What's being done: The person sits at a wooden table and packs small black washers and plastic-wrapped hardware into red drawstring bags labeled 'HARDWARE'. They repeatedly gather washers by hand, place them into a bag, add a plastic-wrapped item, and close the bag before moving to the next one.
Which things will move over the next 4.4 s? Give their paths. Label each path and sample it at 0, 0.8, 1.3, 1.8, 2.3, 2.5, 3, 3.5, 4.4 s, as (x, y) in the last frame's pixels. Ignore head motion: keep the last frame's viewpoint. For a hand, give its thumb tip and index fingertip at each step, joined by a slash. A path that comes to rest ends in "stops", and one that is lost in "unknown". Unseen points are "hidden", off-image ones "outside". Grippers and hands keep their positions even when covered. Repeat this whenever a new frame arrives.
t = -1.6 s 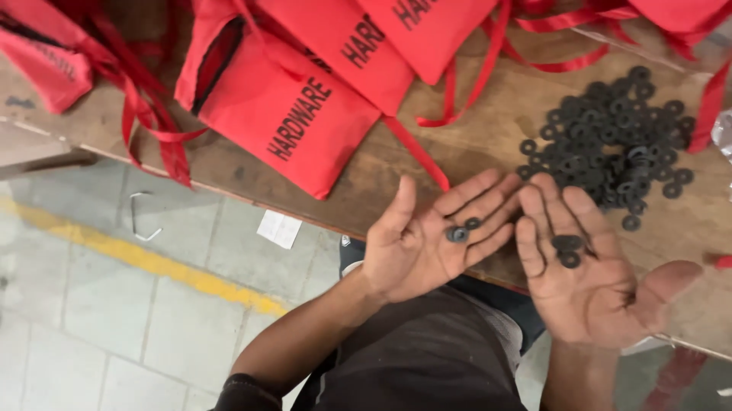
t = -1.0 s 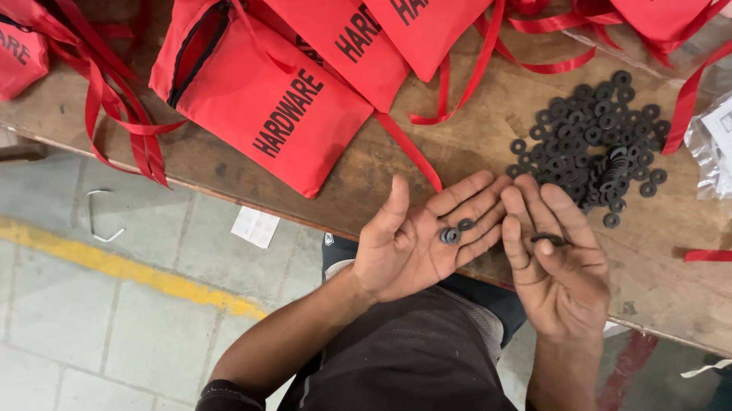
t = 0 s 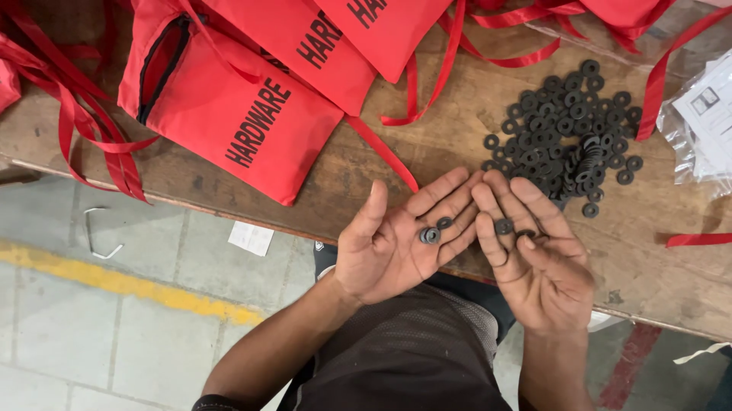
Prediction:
small bunch of black washers: (515, 232) (512, 233) (511, 235) (510, 238) (517, 238) (515, 236) (527, 232) (557, 249) (612, 280)
red HARDWARE bag: (629, 9) (629, 9) (629, 9) (629, 9) (629, 9) (629, 9) (629, 9) (629, 9) outside
left hand: (376, 177)/(468, 170) (406, 227)/(463, 175) (439, 259)/(460, 173) (394, 262)/(459, 174) (357, 175)/(467, 175) (349, 176)/(466, 174) (368, 196)/(460, 162) (625, 188)/(630, 101) unknown
right hand: (525, 243)/(519, 185) (525, 247)/(515, 185) (529, 252)/(513, 187) (555, 246)/(511, 185) (599, 232)/(517, 185) (613, 231)/(516, 185) (599, 224)/(530, 187) (568, 208)/(520, 173) (668, 268)/(617, 237)

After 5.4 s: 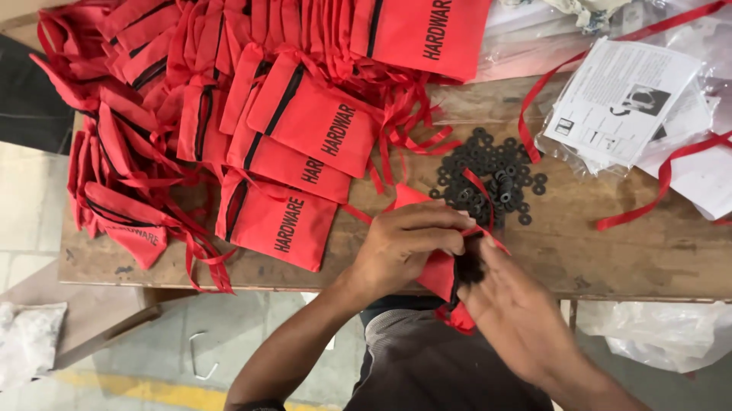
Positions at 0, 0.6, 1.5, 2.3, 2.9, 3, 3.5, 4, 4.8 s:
red HARDWARE bag: (440, 257) (428, 259) (444, 246) (430, 236) (419, 238) stops
plastic packet with instruction sheet: hidden hidden (592, 135) (556, 114) (475, 166) (494, 189) (455, 233) (475, 193) (477, 261)
plastic packet with instruction sheet: (623, 100) (623, 100) (683, 78) (639, 65) (635, 85) outside (712, 49) stops
left hand: (441, 240)/(455, 242) (416, 244)/(420, 241) (444, 234)/(453, 229) (451, 237)/(466, 223) (472, 185)/(480, 153) (466, 198)/(469, 165) (428, 231)/(434, 191) (398, 207)/(427, 167) (447, 253)/(435, 257)
right hand: (501, 248)/(470, 239) (479, 256)/(429, 234) (692, 115)/(704, 119) (661, 103)/(691, 99) (676, 140)/(692, 128) outside (542, 205)/(525, 183) (535, 194)/(542, 180) (550, 280)/(516, 253)

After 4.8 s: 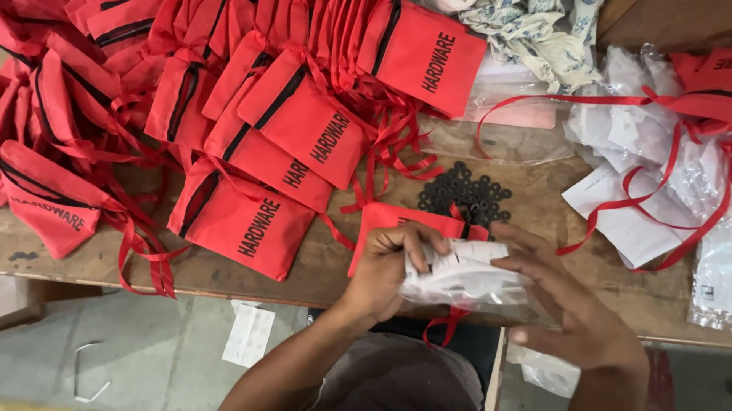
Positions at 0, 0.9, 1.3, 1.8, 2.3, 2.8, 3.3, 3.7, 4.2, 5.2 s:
red HARDWARE bag: (406, 234) (422, 247) (413, 240) (405, 240) (418, 221) (417, 230) (408, 232) (416, 231) (395, 229) (404, 231)
plastic packet with instruction sheet: (463, 276) (507, 292) (483, 281) (458, 317) (466, 284) (458, 281) (451, 278) (445, 276) (434, 269) (437, 273)
left hand: (429, 268)/(423, 271) (473, 271)/(450, 254) (454, 258)/(444, 257) (454, 278)/(448, 276) (444, 257)/(434, 256) (454, 271)/(445, 263) (438, 307)/(436, 283) (415, 315)/(413, 306) (421, 300)/(414, 283) (420, 304)/(424, 294)
right hand: (529, 294)/(500, 270) (511, 289)/(516, 267) (486, 268)/(497, 246) (455, 286)/(450, 274) (465, 310)/(491, 270) (456, 277)/(457, 261) (449, 267)/(455, 264) (465, 262)/(482, 231) (455, 269)/(455, 251) (443, 285)/(461, 265)

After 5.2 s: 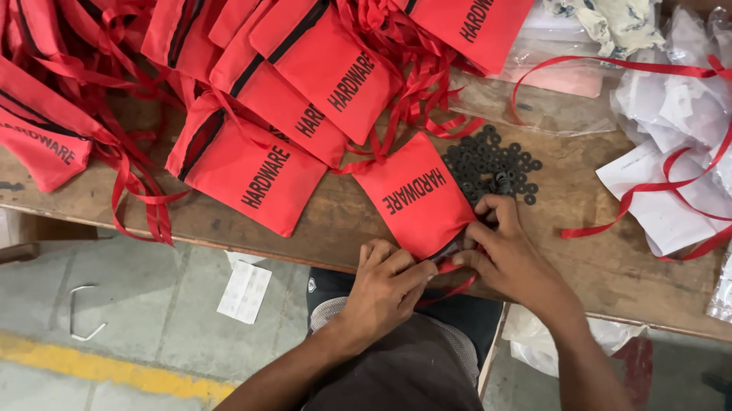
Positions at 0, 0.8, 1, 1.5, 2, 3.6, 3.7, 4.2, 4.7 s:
red HARDWARE bag: (417, 202) (416, 202) (415, 203) (424, 200) (425, 205) outside outside outside outside
red HARDWARE bag: (467, 23) (467, 23) (467, 23) (467, 23) (467, 23) (467, 23) (467, 23) (467, 23) outside
left hand: (428, 279)/(434, 269) (423, 277)/(429, 257) (431, 287)/(436, 253) (416, 286)/(408, 246) (417, 288)/(402, 258) unknown
right hand: (454, 261)/(474, 243) (491, 251)/(471, 246) (484, 249)/(465, 246) (434, 278)/(414, 249) (425, 285)/(420, 274) outside outside (655, 128)/(661, 112) (469, 53)/(471, 21)

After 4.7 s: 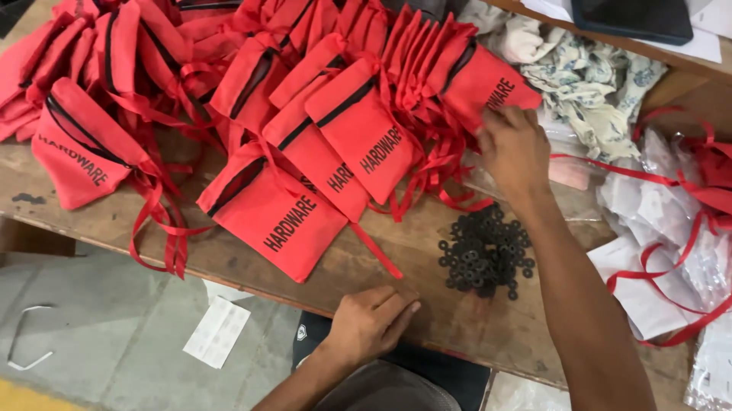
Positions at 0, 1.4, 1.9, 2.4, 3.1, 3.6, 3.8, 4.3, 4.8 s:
red HARDWARE bag: (486, 89) (375, 256) stops
black washer: hidden (515, 275) (515, 275) (515, 275) (477, 303) (429, 351) stops
black washer: hidden hidden hidden hidden hidden (481, 282) (486, 283) (489, 286) (483, 313)
left hand: (415, 306)/(412, 299) (393, 370)/(431, 323) (467, 352)/(491, 365) (449, 334)/(481, 354) (440, 323)/(480, 348) (436, 322)/(478, 349) (439, 322)/(479, 348) (439, 324)/(476, 345) (439, 321)/(477, 340)
right hand: (483, 136)/(488, 111) (542, 314)/(538, 292) (535, 312)/(527, 286) (542, 321)/(532, 289) (503, 337)/(485, 302) (503, 350)/(485, 317) (503, 323)/(483, 287) (505, 323)/(487, 289) (512, 342)/(497, 309)

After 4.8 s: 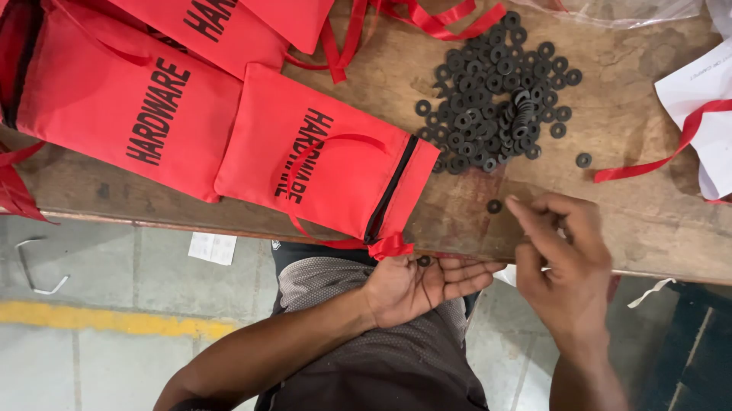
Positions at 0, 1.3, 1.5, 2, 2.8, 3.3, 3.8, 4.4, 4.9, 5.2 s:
black washer: (424, 260) (420, 261) (419, 259) (420, 260) (417, 265) (416, 262) (419, 261) (414, 267) stops
black washer: (494, 207) (417, 278) (415, 277) (416, 278) (412, 282) (413, 278) (415, 277) (409, 281) stops
black washer: hidden hidden (475, 202) (468, 222) (432, 259) (433, 257) (436, 257) hidden hidden hidden
black washer: hidden (448, 174) (448, 174) (448, 174) (451, 178) (474, 216) (429, 267) hidden hidden hidden
black washer: hidden hidden hidden hidden hidden (453, 169) (453, 169) (453, 225) (434, 272) (434, 266)
left hand: (433, 223)/(485, 238) (429, 223)/(484, 246) (426, 220)/(483, 245) (427, 225)/(481, 245) (427, 228)/(479, 247) (426, 227)/(478, 247) (427, 238)/(464, 247) (421, 233)/(465, 248) (424, 239)/(470, 253) (417, 239)/(450, 260)
right hand: (534, 240)/(514, 202) (498, 206)/(490, 188) (515, 229)/(498, 200) (494, 245)/(469, 215) (456, 191)/(454, 167) (479, 239)/(476, 214) (476, 290)/(447, 269) (469, 263)/(448, 226) (436, 232)/(435, 180) (451, 295)/(433, 263)

